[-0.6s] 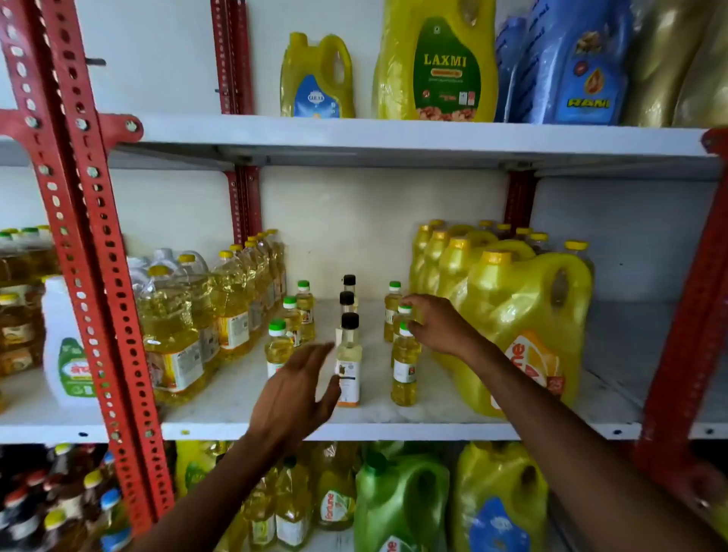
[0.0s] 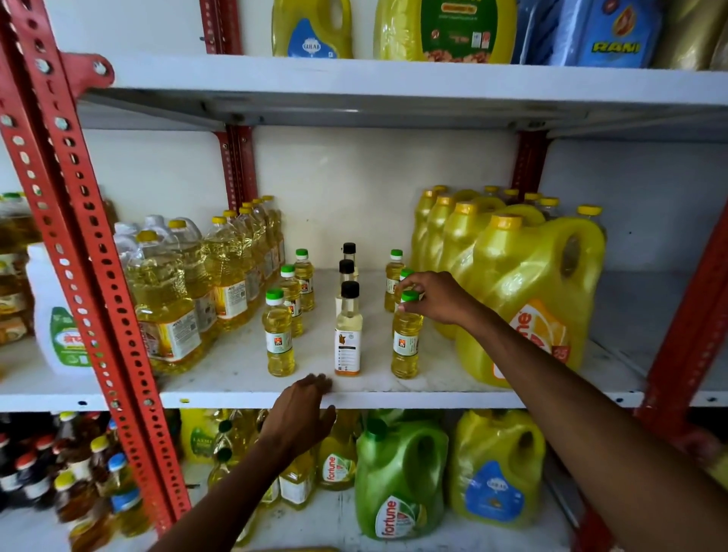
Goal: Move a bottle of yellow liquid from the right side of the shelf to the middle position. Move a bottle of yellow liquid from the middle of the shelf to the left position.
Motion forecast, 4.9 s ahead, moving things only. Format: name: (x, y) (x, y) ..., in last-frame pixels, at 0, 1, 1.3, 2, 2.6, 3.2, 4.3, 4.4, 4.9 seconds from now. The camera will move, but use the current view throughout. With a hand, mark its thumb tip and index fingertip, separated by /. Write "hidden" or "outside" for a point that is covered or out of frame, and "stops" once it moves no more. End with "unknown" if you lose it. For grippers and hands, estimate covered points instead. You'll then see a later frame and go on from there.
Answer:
black-capped bottle with white label: (348, 332) (348, 332) (348, 332) (343, 334) (344, 341) (343, 345) (336, 349) stops
left hand: (335, 408)/(332, 377) (332, 415)/(328, 377) (326, 409)/(318, 369) (310, 413)/(312, 376) (311, 414)/(312, 377) (310, 415)/(311, 379) (239, 415)/(241, 373) stops
right hand: (400, 311)/(400, 290) (399, 315)/(411, 297) (393, 315)/(408, 295) (337, 298)/(337, 285) (336, 300)/(345, 297) (335, 306)/(342, 298) (263, 302)/(278, 294) (260, 302)/(282, 295) (269, 309)/(272, 296)

